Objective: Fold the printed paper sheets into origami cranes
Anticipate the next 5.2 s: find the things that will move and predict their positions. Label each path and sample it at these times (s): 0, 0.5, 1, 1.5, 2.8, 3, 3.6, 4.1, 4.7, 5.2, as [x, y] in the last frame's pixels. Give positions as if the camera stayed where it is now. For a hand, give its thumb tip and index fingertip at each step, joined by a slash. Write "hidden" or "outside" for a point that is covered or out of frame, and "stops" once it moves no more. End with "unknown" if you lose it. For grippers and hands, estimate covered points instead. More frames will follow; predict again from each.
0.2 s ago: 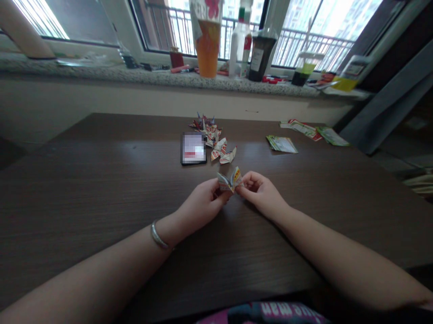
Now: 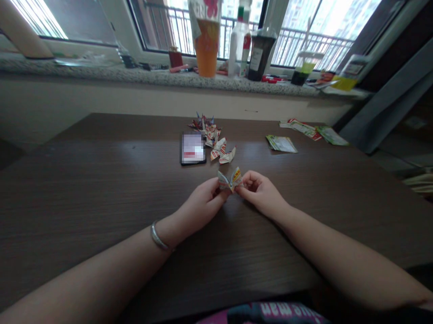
folded white and yellow printed paper: [231, 180] [232, 181] [231, 184] [232, 187] [231, 193] [232, 192] [233, 194] [232, 193] [229, 194] [231, 190]
left hand: [232, 190]/[234, 191] [229, 186]/[228, 184] [231, 186]/[226, 185] [231, 187]/[227, 186] [231, 192]/[230, 194] [229, 193]/[229, 195] [230, 191]/[231, 192] [227, 191]/[230, 192] [229, 186]/[229, 184] [232, 192]/[233, 182]
right hand: [232, 189]/[241, 188] [235, 185]/[237, 184] [235, 188]/[235, 185] [234, 189]/[238, 187] [233, 193]/[236, 191] [234, 194]/[235, 191] [234, 191]/[236, 190] [232, 193]/[234, 192] [228, 192]/[232, 187] [231, 186]/[236, 182]

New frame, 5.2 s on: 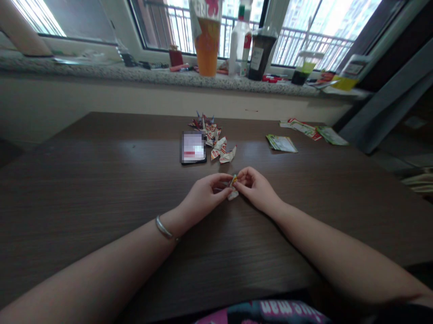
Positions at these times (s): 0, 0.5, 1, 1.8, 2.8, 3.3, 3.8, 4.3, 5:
left hand: [234, 190]/[234, 181] [228, 192]/[233, 188] [228, 193]/[229, 192] [226, 195]/[231, 192] [229, 205]/[237, 190] [226, 202]/[237, 189] [221, 200]/[235, 190] [224, 194]/[230, 194] [223, 193]/[222, 192]
right hand: [232, 184]/[237, 180] [231, 189]/[235, 180] [230, 196]/[232, 185] [235, 193]/[231, 186] [237, 187]/[232, 183] [235, 188]/[233, 185] [239, 185]/[236, 181] [233, 196]/[231, 183] [236, 195]/[236, 191]

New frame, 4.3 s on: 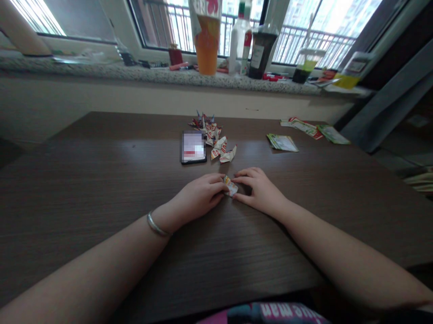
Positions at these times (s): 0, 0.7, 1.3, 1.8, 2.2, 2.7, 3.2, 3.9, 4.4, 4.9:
left hand: [224, 194]/[230, 194] [223, 193]/[222, 192] [223, 192]/[222, 190] [221, 192]/[224, 189] [223, 194]/[221, 193] [217, 192]/[216, 194] [217, 192]/[216, 196] [219, 194]/[217, 195] [217, 193]/[222, 196] [216, 192]/[219, 193]
right hand: [233, 195]/[231, 183] [236, 195]/[236, 190] [237, 191]/[236, 191] [238, 191]/[234, 189] [238, 193]/[236, 193] [239, 193]/[237, 193] [240, 194]/[237, 193] [241, 192]/[241, 193] [240, 191]/[238, 195] [239, 193]/[233, 192]

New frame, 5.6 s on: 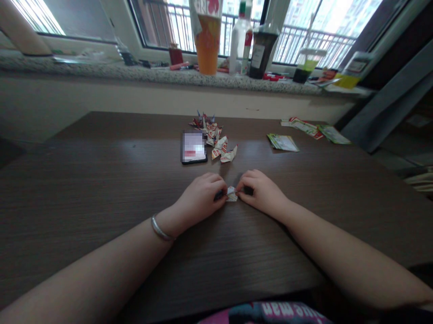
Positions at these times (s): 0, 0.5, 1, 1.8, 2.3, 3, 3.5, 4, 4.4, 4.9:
left hand: [226, 196]/[224, 196] [225, 199]/[228, 200] [223, 202]/[230, 204] [213, 201]/[220, 206] [222, 193]/[228, 186] [226, 195]/[228, 188] [226, 200]/[231, 197] [224, 205]/[233, 199] [226, 208]/[236, 201] [221, 203]/[233, 200]
right hand: [239, 193]/[238, 193] [241, 194]/[240, 197] [249, 202]/[238, 200] [242, 200]/[237, 201] [236, 199]/[234, 188] [232, 199]/[230, 182] [235, 192]/[233, 187] [235, 191]/[229, 184] [237, 191]/[230, 181] [237, 193]/[233, 178]

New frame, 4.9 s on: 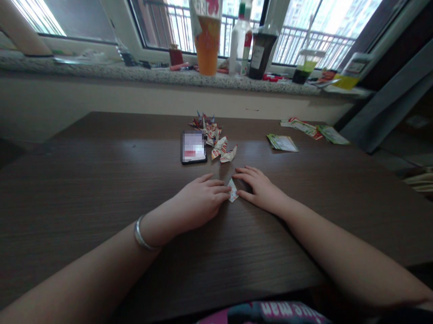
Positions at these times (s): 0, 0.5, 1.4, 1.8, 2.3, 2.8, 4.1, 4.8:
left hand: [221, 202]/[233, 199] [218, 201]/[230, 195] [224, 192]/[223, 186] [226, 193]/[225, 184] [224, 193]/[224, 193] [223, 194]/[226, 196] [224, 196]/[224, 197] [221, 194]/[223, 188]
right hand: [237, 193]/[233, 178] [237, 192]/[233, 180] [233, 193]/[231, 186] [233, 194]/[232, 186] [233, 194]/[233, 192] [233, 195]/[230, 197] [233, 198]/[233, 195] [234, 201]/[228, 190]

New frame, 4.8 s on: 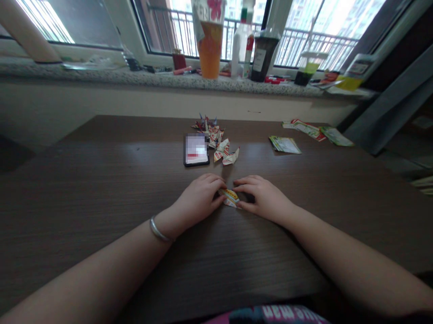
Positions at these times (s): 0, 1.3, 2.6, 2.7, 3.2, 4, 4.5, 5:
left hand: [224, 197]/[226, 192] [225, 196]/[236, 201] [229, 194]/[225, 186] [229, 193]/[225, 185] [230, 193]/[230, 186] [229, 196]/[227, 185] [227, 192]/[229, 193] [225, 193]/[229, 194]
right hand: [237, 204]/[232, 193] [242, 197]/[234, 195] [234, 195]/[236, 190] [234, 195]/[235, 188] [236, 195]/[236, 187] [236, 196]/[234, 184] [238, 192]/[236, 193] [237, 193]/[235, 196]

